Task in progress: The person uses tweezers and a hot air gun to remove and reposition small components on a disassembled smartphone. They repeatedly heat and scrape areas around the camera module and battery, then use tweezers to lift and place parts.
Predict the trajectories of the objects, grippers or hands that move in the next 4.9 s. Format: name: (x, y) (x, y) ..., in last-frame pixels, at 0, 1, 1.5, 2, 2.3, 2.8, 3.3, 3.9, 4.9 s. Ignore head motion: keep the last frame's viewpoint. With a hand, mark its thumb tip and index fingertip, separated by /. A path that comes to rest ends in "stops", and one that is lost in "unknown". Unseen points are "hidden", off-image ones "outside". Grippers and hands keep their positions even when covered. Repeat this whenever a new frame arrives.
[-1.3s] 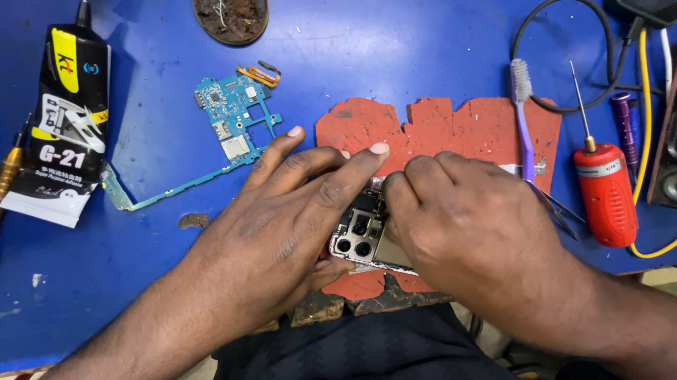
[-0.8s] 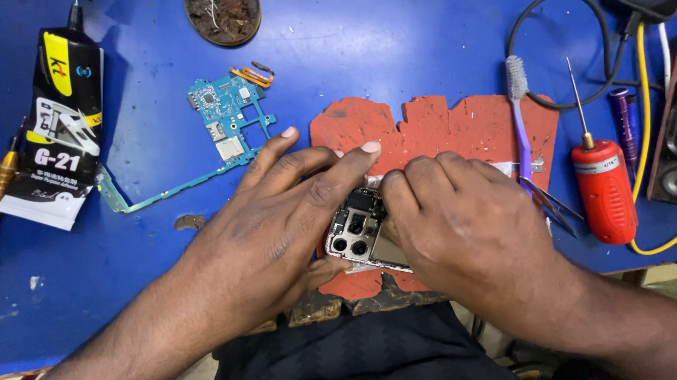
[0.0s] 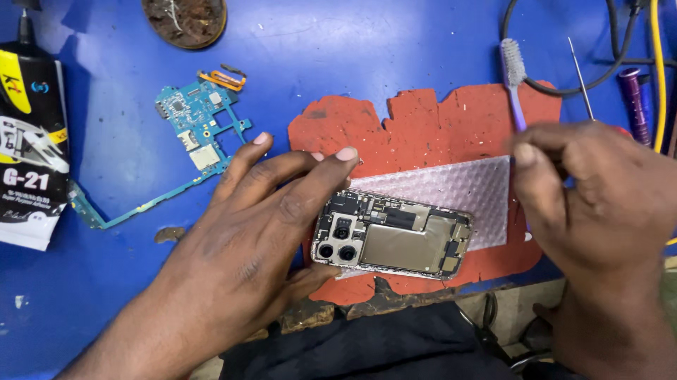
disassembled smartphone: (391, 235) (391, 237) (398, 236) (398, 236) (407, 238) (387, 228) (399, 223) (392, 225) (386, 228)
metal tweezers: (559, 187) (559, 187) (559, 187) (559, 187) (559, 187) (559, 187) (589, 185) (610, 165) (610, 165)
red rotary tool with metal needle: (616, 131) (616, 131) (616, 131) (616, 131) (616, 131) (616, 131) (616, 131) (616, 131) (650, 243)
left hand: (333, 275)/(345, 151) (337, 278)/(349, 156) (342, 276)/(356, 161) (343, 277)/(359, 160) (339, 279)/(353, 165) (334, 281)/(330, 184) (350, 279)/(345, 191) (239, 244)/(257, 240) (428, 292)/(438, 212)
right hand: (529, 143)/(526, 149) (432, 234)/(416, 206) (477, 238)/(473, 220) (467, 247)/(456, 213) (523, 229)/(530, 213) outside/(663, 216) (585, 199)/(609, 182) (589, 186)/(596, 172) (588, 234)/(656, 210)

